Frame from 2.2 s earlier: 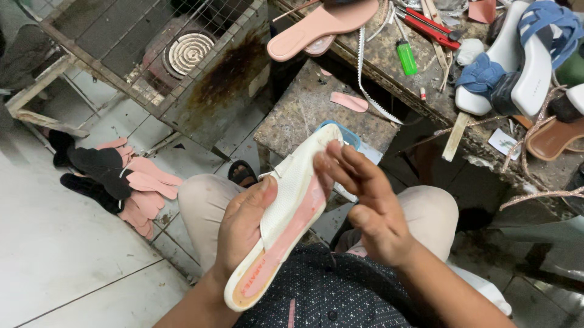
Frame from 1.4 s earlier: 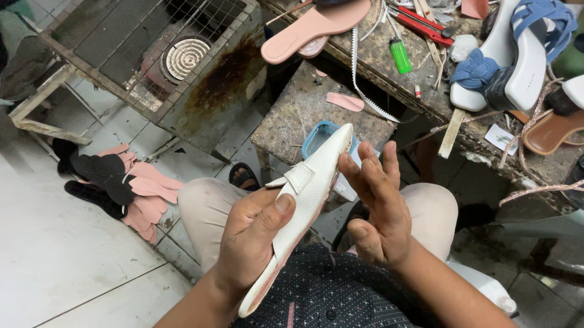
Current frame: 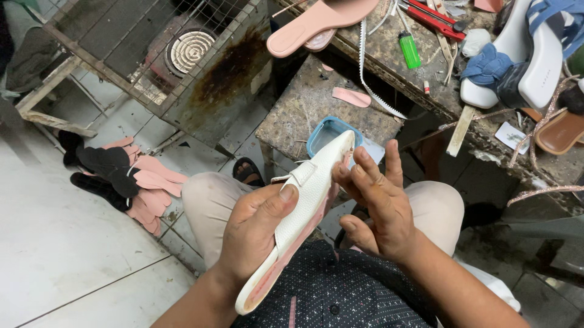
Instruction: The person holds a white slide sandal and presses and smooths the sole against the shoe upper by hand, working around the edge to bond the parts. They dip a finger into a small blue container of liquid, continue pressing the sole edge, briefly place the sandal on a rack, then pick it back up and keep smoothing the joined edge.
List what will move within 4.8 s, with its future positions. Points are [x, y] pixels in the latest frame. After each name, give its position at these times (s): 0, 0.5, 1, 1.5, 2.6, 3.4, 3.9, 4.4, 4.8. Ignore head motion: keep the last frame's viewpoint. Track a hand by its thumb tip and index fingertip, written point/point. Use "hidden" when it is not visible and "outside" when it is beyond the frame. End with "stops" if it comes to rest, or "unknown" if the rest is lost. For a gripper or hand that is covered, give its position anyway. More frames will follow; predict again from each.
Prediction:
white slide sandal with pink underside: [299, 217] [298, 214] [302, 217] [300, 212] [300, 209] [305, 192] [304, 184] [289, 199] [264, 199]
left hand: [287, 189]/[323, 189] [285, 183]/[320, 184] [289, 189]/[321, 192] [284, 186]/[317, 191] [288, 186]/[315, 192] [286, 175]/[313, 190] [273, 170]/[305, 166] [258, 184]/[295, 177] [227, 183]/[261, 170]
right hand: [340, 218]/[355, 166] [333, 223]/[343, 180] [353, 208]/[362, 162] [336, 229]/[337, 189] [335, 236]/[333, 199] [328, 253]/[329, 212] [326, 269]/[316, 232] [307, 260]/[297, 218] [327, 171]/[335, 139]

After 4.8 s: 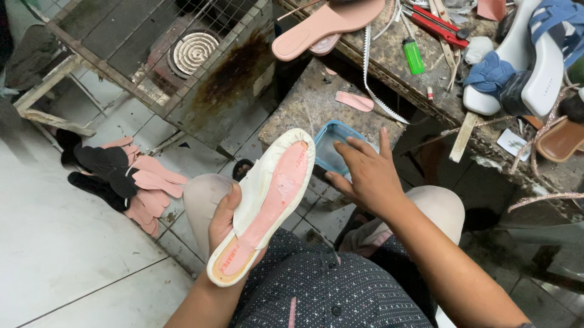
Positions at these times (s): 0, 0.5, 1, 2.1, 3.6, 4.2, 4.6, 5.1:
white slide sandal with pink underside: [266, 202] [268, 202] [298, 180] [297, 159] [272, 154] [300, 133] [303, 142] [302, 155]
left hand: [230, 186]/[263, 173] [235, 188]/[269, 175] [271, 157]/[306, 144] [270, 142]/[305, 129] [261, 132]/[281, 119] [297, 158]/[303, 139] [301, 172]/[308, 154] [300, 190]/[304, 168]
right hand: [328, 175]/[338, 142] [349, 178]/[353, 155] [341, 185]/[350, 144] [302, 240]/[292, 226] [312, 211]/[301, 210] [373, 198]/[369, 149] [361, 199]/[356, 146] [347, 212]/[344, 159]

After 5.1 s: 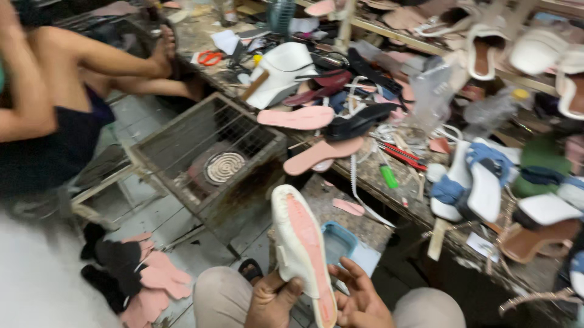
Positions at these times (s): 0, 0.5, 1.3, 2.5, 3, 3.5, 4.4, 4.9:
white slide sandal with pink underside: [303, 251] [304, 236] outside outside outside stops
left hand: [300, 285]/[305, 264] [350, 159]/[357, 139] [376, 135]/[397, 110] [364, 137]/[380, 117] [358, 138]/[372, 120] [366, 138]/[389, 117] [359, 144]/[376, 119] [363, 143]/[377, 115]
right hand: [346, 314]/[343, 260] [351, 307]/[363, 259] outside outside outside outside outside outside

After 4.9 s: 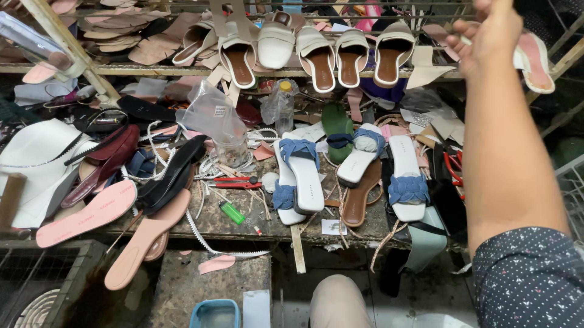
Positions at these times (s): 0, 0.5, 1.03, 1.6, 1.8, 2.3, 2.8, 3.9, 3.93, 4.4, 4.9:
white slide sandal with brown insole and pink underside: hidden hidden [327, 148] outside outside outside outside outside outside outside outside
left hand: [195, 191]/[192, 156] [200, 200]/[190, 160] outside outside outside outside outside outside outside outside outside

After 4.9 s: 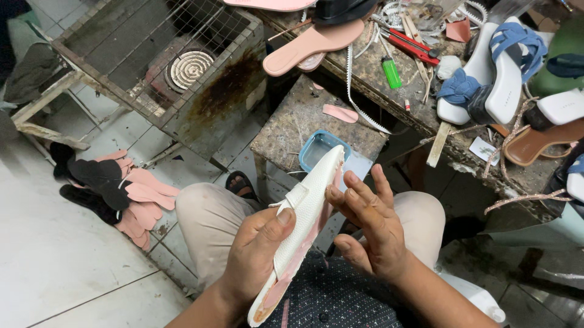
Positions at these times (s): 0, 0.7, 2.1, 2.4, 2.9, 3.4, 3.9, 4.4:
white slide sandal with brown insole and pink underside: [299, 230] [295, 221] [291, 212] [293, 214] [291, 210] [279, 205] [267, 197] [291, 198]
left hand: [285, 213]/[316, 218] [280, 204]/[307, 218] [280, 197]/[307, 204] [285, 202]/[304, 222] [283, 197]/[302, 217] [264, 194]/[288, 192] [245, 187]/[274, 185] [258, 178]/[296, 185]
right hand: [335, 238]/[346, 192] [324, 268]/[322, 230] [322, 267]/[315, 229] [343, 227]/[344, 182] [326, 249]/[323, 206] [328, 212]/[333, 172] [328, 185]/[331, 159] [328, 266]/[316, 207]

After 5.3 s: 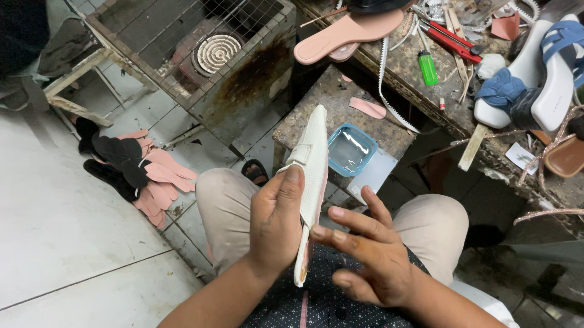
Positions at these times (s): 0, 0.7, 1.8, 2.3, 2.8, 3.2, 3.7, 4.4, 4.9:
white slide sandal with brown insole and pink underside: [310, 190] [311, 190] [304, 184] [294, 175] [297, 175] [300, 180] [308, 190] [311, 174] [306, 170]
left hand: [292, 171]/[322, 180] [296, 173]/[321, 189] [285, 168]/[314, 182] [278, 165]/[303, 174] [283, 169]/[306, 176] [284, 170]/[309, 174] [313, 243]/[315, 172] [319, 256]/[316, 152] [335, 259]/[314, 159]
right hand: [337, 269]/[338, 221] [341, 261]/[343, 218] [349, 254]/[343, 206] [328, 260]/[330, 225] [329, 255]/[338, 219] [337, 252]/[341, 217] [339, 181]/[351, 143] [380, 257]/[363, 200] [376, 274]/[371, 214]

